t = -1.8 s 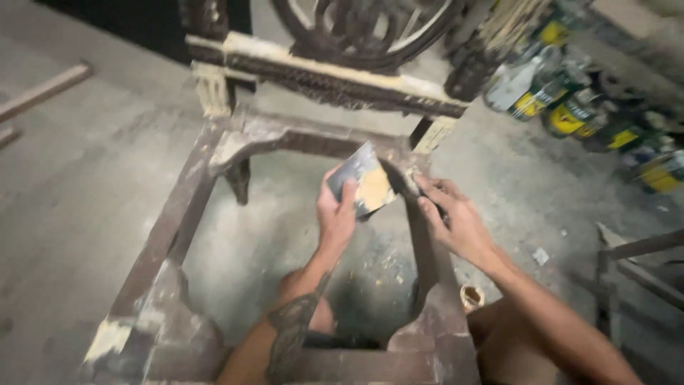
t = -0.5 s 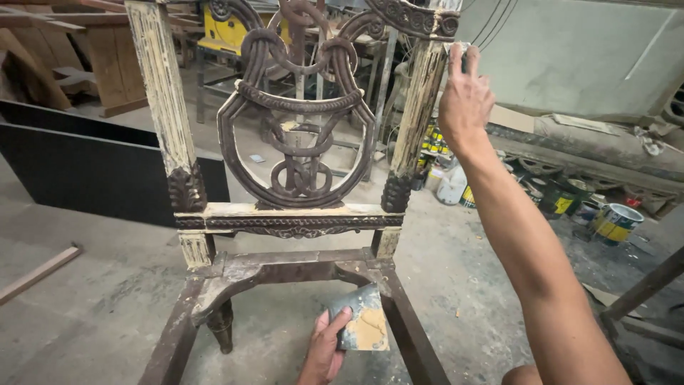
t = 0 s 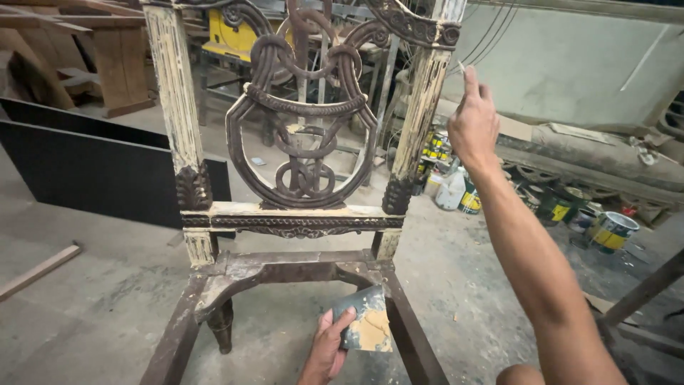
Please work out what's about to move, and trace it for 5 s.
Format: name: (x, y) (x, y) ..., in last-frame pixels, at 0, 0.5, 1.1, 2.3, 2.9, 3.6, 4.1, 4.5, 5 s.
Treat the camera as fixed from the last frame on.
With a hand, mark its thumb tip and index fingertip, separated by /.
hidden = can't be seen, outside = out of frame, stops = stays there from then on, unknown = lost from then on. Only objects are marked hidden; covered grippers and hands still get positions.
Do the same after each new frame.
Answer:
small narrow putty knife: (464, 71) (454, 135) (347, 279) (355, 283) (356, 284) (358, 284) stops
left hand: (352, 308)/(351, 304) (346, 305)/(341, 305) (338, 302)/(342, 295) (348, 308)/(345, 306) (350, 308)/(354, 303) (353, 310)/(347, 307) stops
right hand: (468, 111)/(469, 65) (448, 144)/(442, 127) (368, 282)/(354, 272) (427, 90)/(447, 61) (419, 145)/(430, 122) (434, 88)/(449, 64) (437, 97)/(452, 61) (438, 93)/(449, 71) (425, 155)/(435, 123)

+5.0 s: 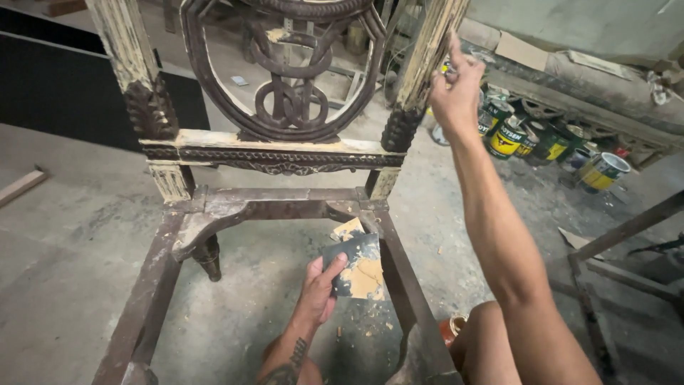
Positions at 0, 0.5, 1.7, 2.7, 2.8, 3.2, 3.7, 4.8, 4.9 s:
right hand: (438, 77)/(457, 32) (421, 120)/(432, 80) outside (437, 82)/(445, 32) (433, 98)/(438, 48) (422, 128)/(420, 89) (431, 113)/(429, 90) (471, 45)/outside (473, 32)/outside

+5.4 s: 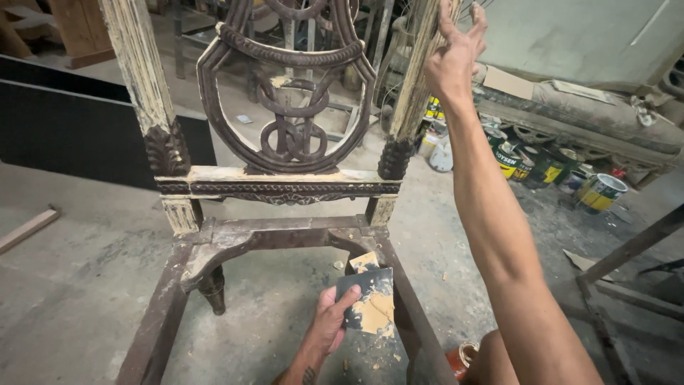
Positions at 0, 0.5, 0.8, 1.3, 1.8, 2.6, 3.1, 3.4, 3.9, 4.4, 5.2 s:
wide metal scraper with tan putty: (366, 302) (366, 302) (367, 302) (366, 302) (366, 303) (363, 300) (346, 283) (347, 283) (345, 282) (367, 302) (362, 295)
small narrow putty knife: (364, 263) (366, 264) (366, 264) (366, 265) (366, 266) (363, 264) (337, 249) (337, 255) (336, 254) (391, 243) (461, 4)
left hand: (358, 287)/(363, 288) (360, 288)/(364, 286) (360, 289)/(366, 289) (359, 290)/(364, 290) (359, 290)/(364, 290) (360, 285)/(363, 290) (338, 269)/(340, 269) (336, 273)/(338, 274) (336, 268)/(338, 272) (359, 287)/(365, 285) (352, 284)/(354, 280)
right hand: (446, 64)/(437, 6) (440, 66)/(445, 0) (445, 62)/(446, 18) (430, 99)/(432, 45) (418, 136)/(418, 90) (404, 165)/(401, 132) (389, 259)/(374, 237) (383, 306)/(365, 290) (385, 285)/(376, 268) (394, 249)/(389, 233) (470, 33)/outside

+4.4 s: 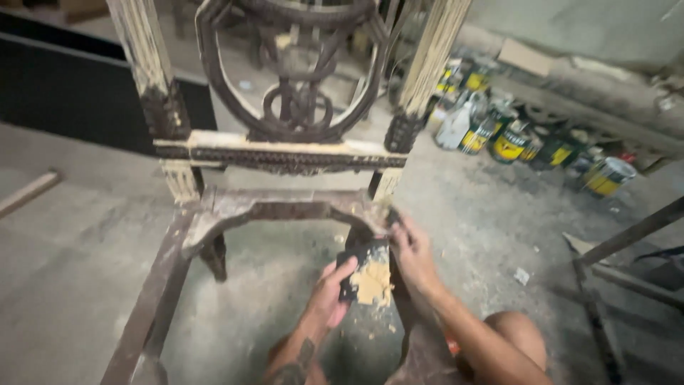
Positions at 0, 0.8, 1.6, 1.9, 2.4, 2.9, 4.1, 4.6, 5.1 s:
wide metal scraper with tan putty: (364, 276) (359, 268) (356, 273) (351, 257) (333, 245) (326, 247) (330, 238) (334, 240) (307, 230)
small narrow putty knife: (391, 218) outside (464, 61) (445, 140) (395, 198) (404, 224) (372, 242) (361, 257) (366, 250)
left hand: (357, 260)/(363, 259) (350, 258)/(352, 254) (348, 258)/(352, 254) (339, 249)/(333, 247) (319, 241)/(315, 244) (311, 241)/(308, 246) (318, 239)/(321, 241) (328, 245)/(327, 230) (301, 237)/(296, 227)
right hand: (394, 225)/(390, 208) outside (464, 86)/(448, 57) (446, 156)/(449, 137) (400, 208)/(392, 193) (400, 228)/(390, 222) (373, 259)/(363, 238) (350, 268)/(340, 262) (353, 255)/(349, 259)

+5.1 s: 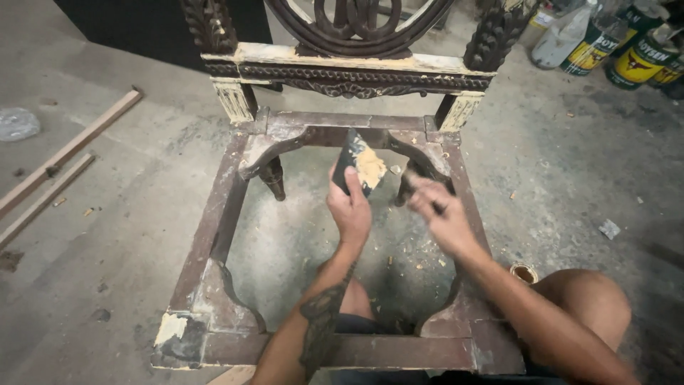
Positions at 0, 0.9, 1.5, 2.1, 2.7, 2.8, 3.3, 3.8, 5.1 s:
wide metal scraper with tan putty: (359, 165) (377, 173) (379, 171) (380, 172) (380, 173) (379, 173) (380, 174) (382, 175) (338, 247)
small narrow putty knife: (425, 192) (443, 112) (450, 110) (454, 111) (437, 117) (439, 114) (441, 110) (446, 128) (452, 228)
left hand: (352, 172)/(347, 159) (368, 174)/(371, 169) (371, 175)/(371, 165) (373, 177)/(373, 166) (373, 175)/(374, 165) (370, 175)/(369, 164) (372, 176)/(373, 165) (372, 175)/(371, 165) (327, 230)/(298, 232)
right hand: (409, 197)/(404, 201) (427, 120)/(438, 98) (432, 120)/(443, 100) (438, 123)/(451, 102) (419, 123)/(434, 103) (424, 124)/(439, 104) (424, 123)/(432, 101) (430, 142)/(440, 115) (455, 246)/(444, 222)

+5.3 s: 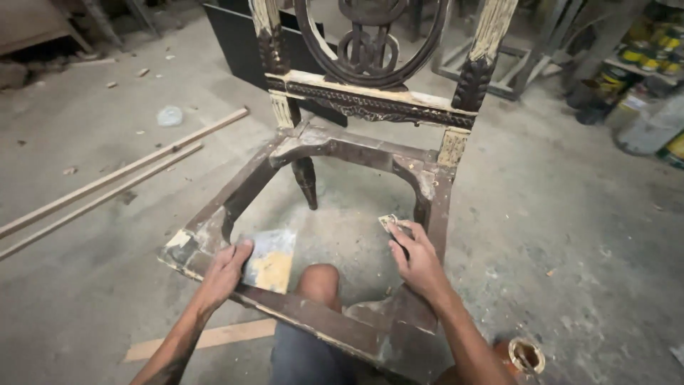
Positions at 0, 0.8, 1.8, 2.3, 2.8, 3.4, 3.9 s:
wide metal scraper with tan putty: (267, 260) (283, 268) (297, 160) (299, 153) (291, 135) (297, 141) (314, 149)
small narrow putty knife: (392, 227) (388, 231) (401, 205) stops
left hand: (254, 237)/(261, 249) (261, 250)/(262, 274) (287, 143)/(279, 160) (286, 141)/(291, 157) (273, 127)/(291, 139) (283, 128)/(294, 132) (304, 138)/(308, 132)
right hand: (391, 242)/(387, 222) (390, 249)/(381, 230) (401, 232)/(395, 207) (397, 229)/(397, 206) (397, 229)/(400, 206) (401, 239)/(396, 214) (399, 233)/(396, 210)

